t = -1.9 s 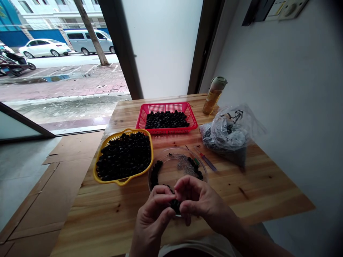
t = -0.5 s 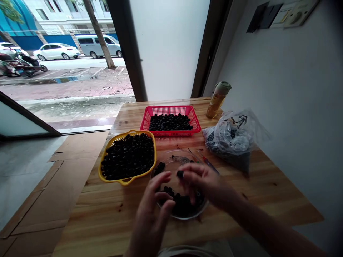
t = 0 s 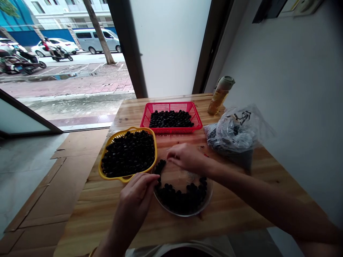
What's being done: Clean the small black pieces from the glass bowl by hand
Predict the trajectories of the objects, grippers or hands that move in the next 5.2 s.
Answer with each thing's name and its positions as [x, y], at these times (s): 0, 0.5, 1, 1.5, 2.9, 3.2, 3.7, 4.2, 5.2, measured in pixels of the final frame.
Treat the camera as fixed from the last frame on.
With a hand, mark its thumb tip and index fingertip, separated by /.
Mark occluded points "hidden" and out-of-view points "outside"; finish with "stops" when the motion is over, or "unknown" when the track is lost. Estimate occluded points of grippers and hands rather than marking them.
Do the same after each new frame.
small black round piece: hidden [167, 165] [191, 165] [204, 175] [195, 183] [190, 184] [186, 188] [187, 190] [191, 192]
left hand: [154, 182]/[162, 181] [161, 181]/[167, 181] [173, 176]/[174, 180] [175, 172]/[176, 174] [186, 182]/[184, 182] [179, 183]/[177, 182] [181, 187]/[183, 190] [182, 191]/[185, 192] [185, 194]/[188, 195]
right hand: [169, 156]/[166, 157] [167, 167]/[167, 166] [192, 168]/[185, 165] [204, 179]/[197, 173] [195, 187]/[191, 182] [191, 189]/[181, 180] [189, 192]/[186, 188] [187, 194]/[184, 187] [193, 200]/[195, 193]

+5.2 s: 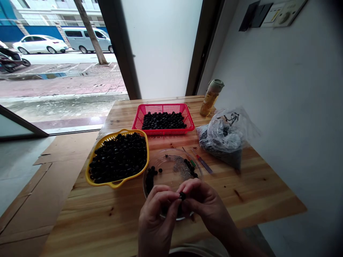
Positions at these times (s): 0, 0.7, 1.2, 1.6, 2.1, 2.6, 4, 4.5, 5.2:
small black round piece: [182, 196] [180, 199] [182, 193] [183, 194] [180, 193] [196, 176] [188, 188] [176, 199] [170, 198]
small black plastic shell: hidden hidden hidden hidden [170, 175] hidden [176, 194] [166, 198] [164, 200]
left hand: [176, 198]/[179, 199] [178, 201]/[180, 206] [129, 159]/[130, 160] [133, 160]/[135, 160] [169, 195]/[166, 197] [160, 168]/[166, 168] [175, 196]/[177, 190] [164, 197]/[164, 187] [163, 203]/[165, 193]
right hand: [184, 203]/[186, 196] [182, 206]/[181, 199] [183, 195]/[184, 191] [185, 197]/[185, 193] [178, 197]/[179, 191] [197, 179]/[196, 176] [190, 191]/[188, 188] [179, 202]/[178, 200] [174, 201]/[173, 198]

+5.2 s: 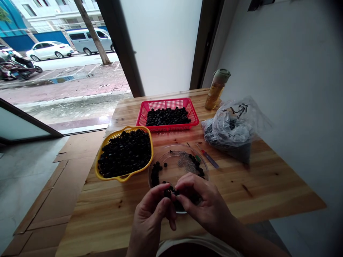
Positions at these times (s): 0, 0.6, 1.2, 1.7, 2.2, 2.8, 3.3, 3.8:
small black round piece: [174, 192] [169, 197] [166, 199] [167, 202] [166, 201] [166, 204] [166, 206] [166, 207]
small black plastic shell: [168, 193] [165, 198] [163, 200] [165, 202] [163, 202] [163, 205] [162, 208] [162, 208]
left hand: [167, 197]/[169, 187] [164, 202]/[165, 193] [164, 204]/[163, 194] [163, 205]/[164, 197] [162, 205]/[166, 196] [162, 207]/[163, 199] [162, 212]/[163, 204] [164, 210]/[164, 205]
right hand: [178, 194]/[177, 192] [173, 202]/[170, 199] [170, 205]/[166, 202] [168, 208]/[169, 206] [167, 206]/[166, 202] [167, 212]/[166, 208] [167, 217]/[168, 209] [167, 215]/[165, 210]

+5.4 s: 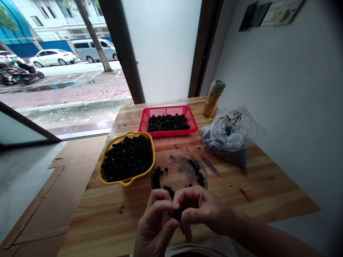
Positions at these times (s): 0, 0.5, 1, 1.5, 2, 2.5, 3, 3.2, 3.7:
left hand: [175, 217]/[176, 209] [176, 119]/[175, 116] outside [213, 252]/[218, 254] outside [271, 253]/outside unknown
right hand: [182, 221]/[173, 212] [252, 232]/[240, 238] unknown

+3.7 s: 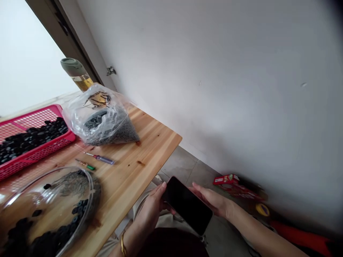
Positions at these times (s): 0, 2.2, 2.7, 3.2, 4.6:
small black round piece: hidden hidden hidden [34, 201] [50, 209]

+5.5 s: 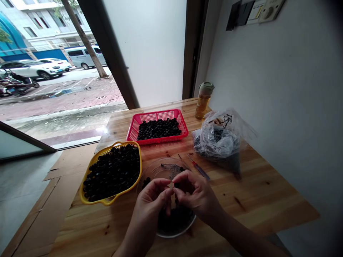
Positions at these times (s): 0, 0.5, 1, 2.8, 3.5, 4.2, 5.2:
small black round piece: [176, 186] [178, 177] [172, 187] hidden [177, 197] [174, 193] [178, 196]
left hand: [173, 187]/[171, 184] [169, 187]/[168, 187] [170, 187]/[164, 184] [172, 202]/[170, 202] [172, 198]/[174, 202] [168, 195]/[172, 199] [131, 160]/[133, 160]
right hand: [172, 190]/[172, 185] [174, 180]/[175, 177] [169, 195]/[168, 186] [170, 205]/[170, 200] [177, 200]/[174, 195] [175, 196]/[172, 192] [177, 199]/[177, 195]

